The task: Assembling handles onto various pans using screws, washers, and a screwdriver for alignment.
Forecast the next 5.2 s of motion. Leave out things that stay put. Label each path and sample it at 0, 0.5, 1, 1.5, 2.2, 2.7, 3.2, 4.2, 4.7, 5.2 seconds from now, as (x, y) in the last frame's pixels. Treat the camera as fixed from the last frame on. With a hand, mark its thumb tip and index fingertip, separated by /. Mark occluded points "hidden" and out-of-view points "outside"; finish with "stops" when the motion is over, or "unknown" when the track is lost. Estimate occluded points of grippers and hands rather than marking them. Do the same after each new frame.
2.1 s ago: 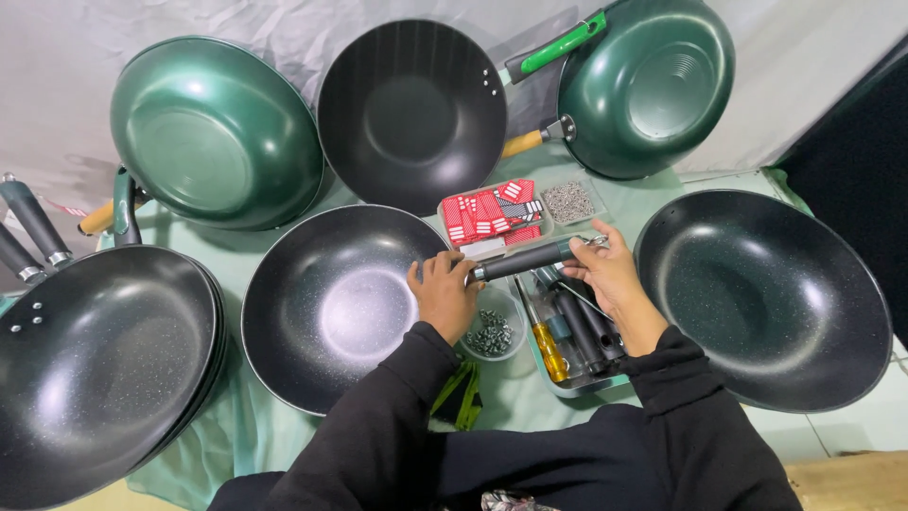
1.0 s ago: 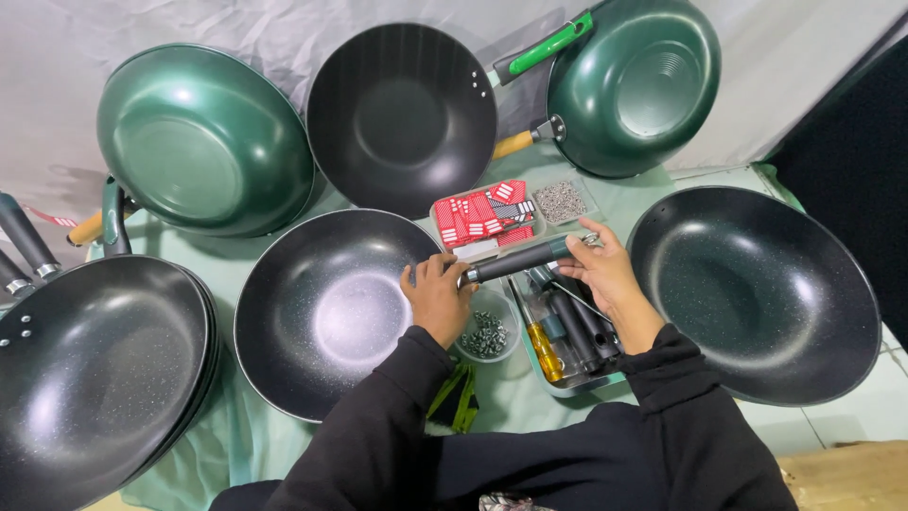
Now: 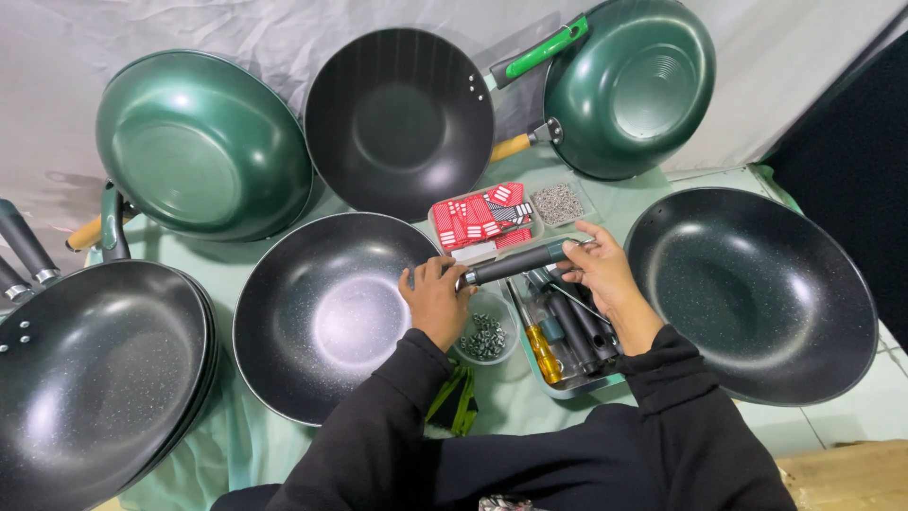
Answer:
right hand: (569, 246)/(579, 223) (569, 250)/(579, 223) (569, 249)/(578, 224) (569, 241)/(579, 226) (569, 242)/(577, 226) (567, 245)/(577, 230) (569, 249)/(584, 225) (587, 239)/(583, 229) (584, 238)/(581, 224) (582, 249)/(580, 228)

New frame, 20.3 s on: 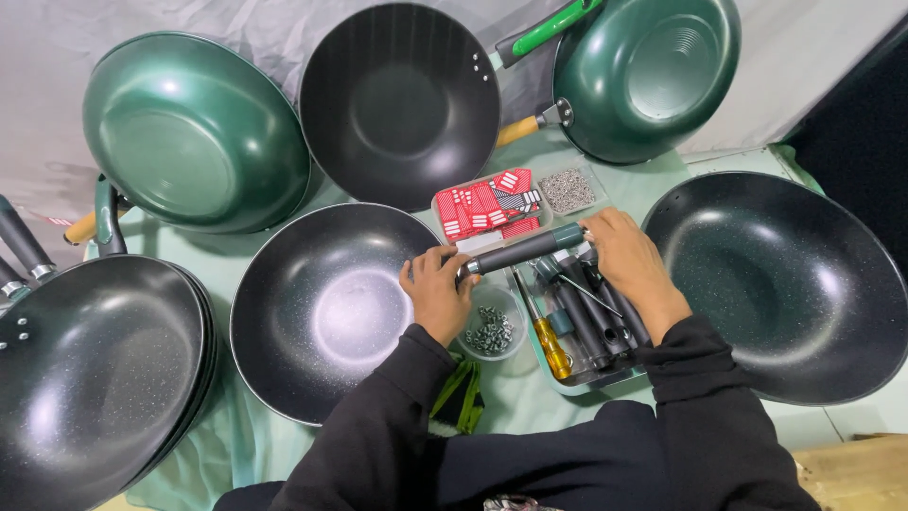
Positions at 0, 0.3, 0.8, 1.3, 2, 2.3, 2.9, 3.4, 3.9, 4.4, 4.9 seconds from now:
black pan handle with green tip: (525, 250) (524, 250) (525, 248) (524, 248) (526, 254) (524, 247) (548, 222) stops
small silver bead chain: hidden hidden hidden hidden hidden hidden hidden hidden (565, 183) (577, 161) (536, 160)
left hand: (478, 278)/(469, 263) (478, 278)/(468, 264) (478, 278)/(468, 264) (477, 278)/(468, 263) (478, 282)/(469, 270) (474, 280)/(467, 267) (528, 174)/(525, 179) (557, 168)/(556, 184) (550, 169)/(552, 184) (538, 162)/(542, 167) (513, 156)/(522, 157)
right hand: (584, 231)/(585, 230) (587, 230)/(577, 226) (586, 228)/(579, 229) (587, 227)/(579, 218) (583, 226)/(581, 227) (584, 228)/(581, 230) (589, 164)/(586, 164) (565, 194)/(562, 194) (574, 183)/(571, 187) (579, 146)/(578, 145) (553, 144)/(552, 144)

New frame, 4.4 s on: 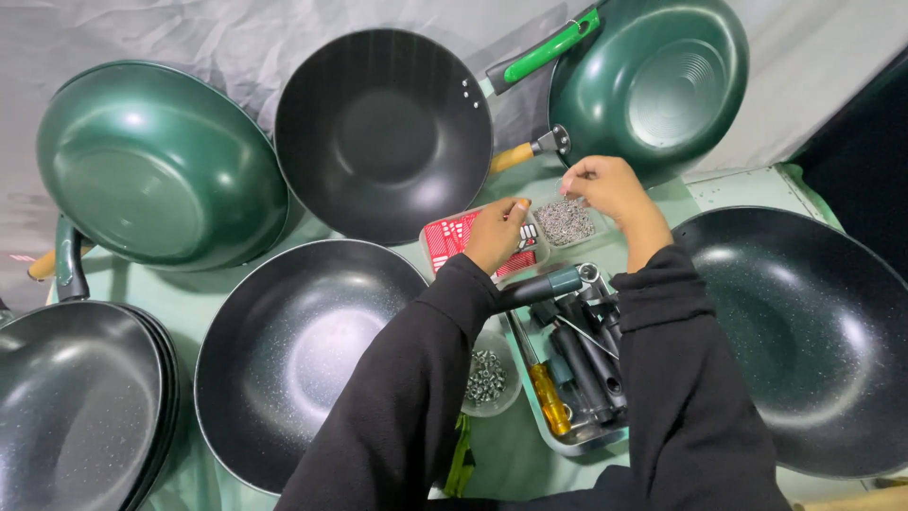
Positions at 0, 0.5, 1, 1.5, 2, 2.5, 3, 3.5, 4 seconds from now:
red patterned hang tag: hidden hidden hidden (467, 243) (442, 247) (412, 327) (396, 404) (403, 411) (401, 411)
small silver bead chain: (566, 200) (520, 202) hidden hidden hidden hidden (394, 355) (399, 368) (396, 370)
left hand: (523, 204)/(528, 206) (496, 197)/(506, 196) (461, 239)/(460, 236) (473, 248)/(469, 244) (437, 249)/(437, 244) (413, 320)/(413, 299) (393, 396)/(401, 374) (400, 401)/(405, 377) (401, 402)/(405, 374)
right hand: (567, 184)/(566, 182) (537, 188)/(536, 186) (484, 230)/(479, 230) (482, 228)/(475, 228) (468, 223)/(467, 222) (425, 274)/(423, 276) (409, 349)/(407, 349) (416, 365)/(413, 364) (410, 371)/(410, 370)

